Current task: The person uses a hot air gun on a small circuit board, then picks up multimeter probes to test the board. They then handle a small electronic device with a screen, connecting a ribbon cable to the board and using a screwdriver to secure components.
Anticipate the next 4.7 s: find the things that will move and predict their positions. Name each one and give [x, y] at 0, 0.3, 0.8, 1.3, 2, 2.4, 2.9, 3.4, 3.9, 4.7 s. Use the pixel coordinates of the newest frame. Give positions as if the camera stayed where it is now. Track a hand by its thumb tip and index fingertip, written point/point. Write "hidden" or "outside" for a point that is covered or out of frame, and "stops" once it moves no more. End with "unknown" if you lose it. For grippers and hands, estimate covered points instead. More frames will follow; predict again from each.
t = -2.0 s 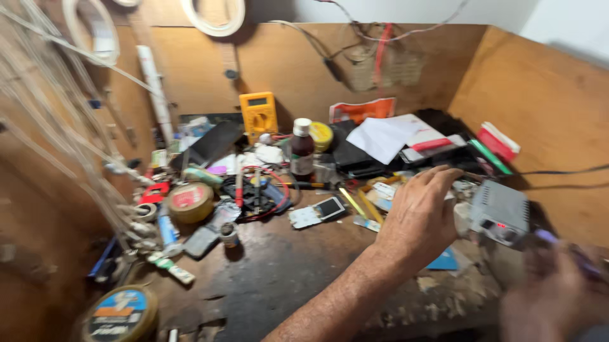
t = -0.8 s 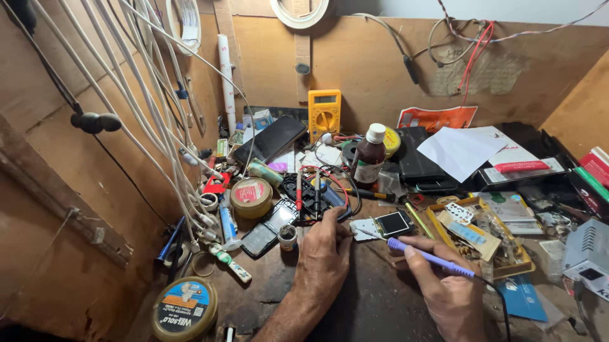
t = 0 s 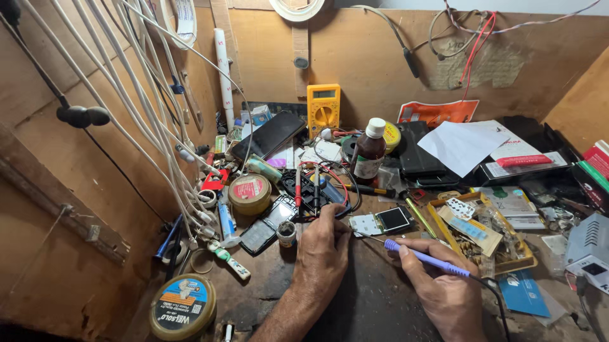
right hand: [404, 252]/[398, 243] [403, 253]/[397, 243] [403, 253]/[398, 242] [403, 253]/[400, 242] [402, 254]/[398, 243] [404, 252]/[400, 242] [401, 252]/[397, 242] [402, 253]/[398, 241] [408, 249]/[404, 237] [412, 246]/[408, 227]

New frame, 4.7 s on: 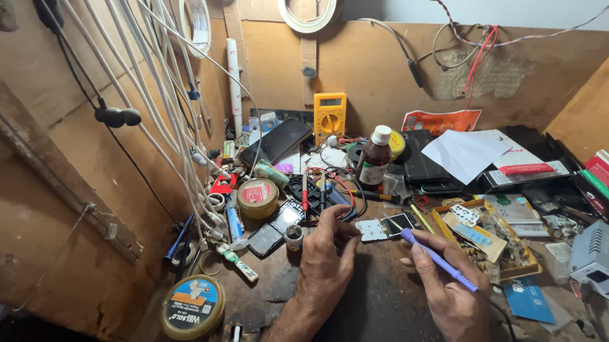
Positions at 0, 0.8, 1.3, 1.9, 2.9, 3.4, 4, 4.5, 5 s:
purple-handled soldering iron: [428, 251] [418, 241] [417, 242] [419, 243] [416, 243] [416, 242] [419, 242] stops
left hand: [356, 238]/[346, 208] [374, 249]/[363, 212] [374, 250]/[364, 213] [372, 246]/[360, 214] [371, 247]/[358, 217] [372, 248]/[358, 217] [377, 254]/[364, 220] [376, 250]/[362, 220] [375, 252]/[363, 225]
right hand: [417, 251]/[413, 232] [390, 248]/[394, 232] [389, 250]/[392, 235] [390, 252]/[399, 237] [388, 252]/[397, 239] [384, 248]/[394, 236] [391, 253]/[400, 241] stops

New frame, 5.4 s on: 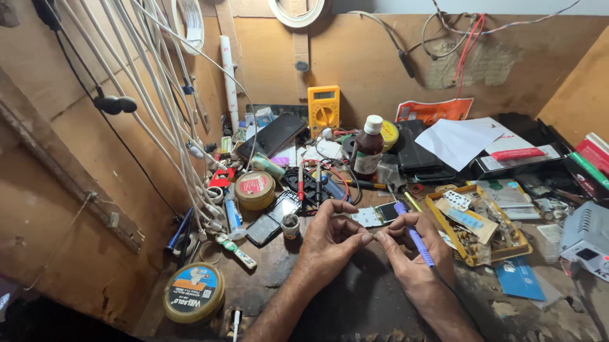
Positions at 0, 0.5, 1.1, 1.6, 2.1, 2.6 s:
purple-handled soldering iron: [411, 228] [433, 228] [529, 252] outside outside outside
left hand: [368, 236]/[355, 210] [345, 232]/[345, 224] [402, 225]/[401, 192] outside [591, 229]/[563, 158] [526, 220]/[512, 159]
right hand: [382, 235]/[396, 226] [421, 222]/[406, 211] [514, 242]/[523, 232] outside outside outside

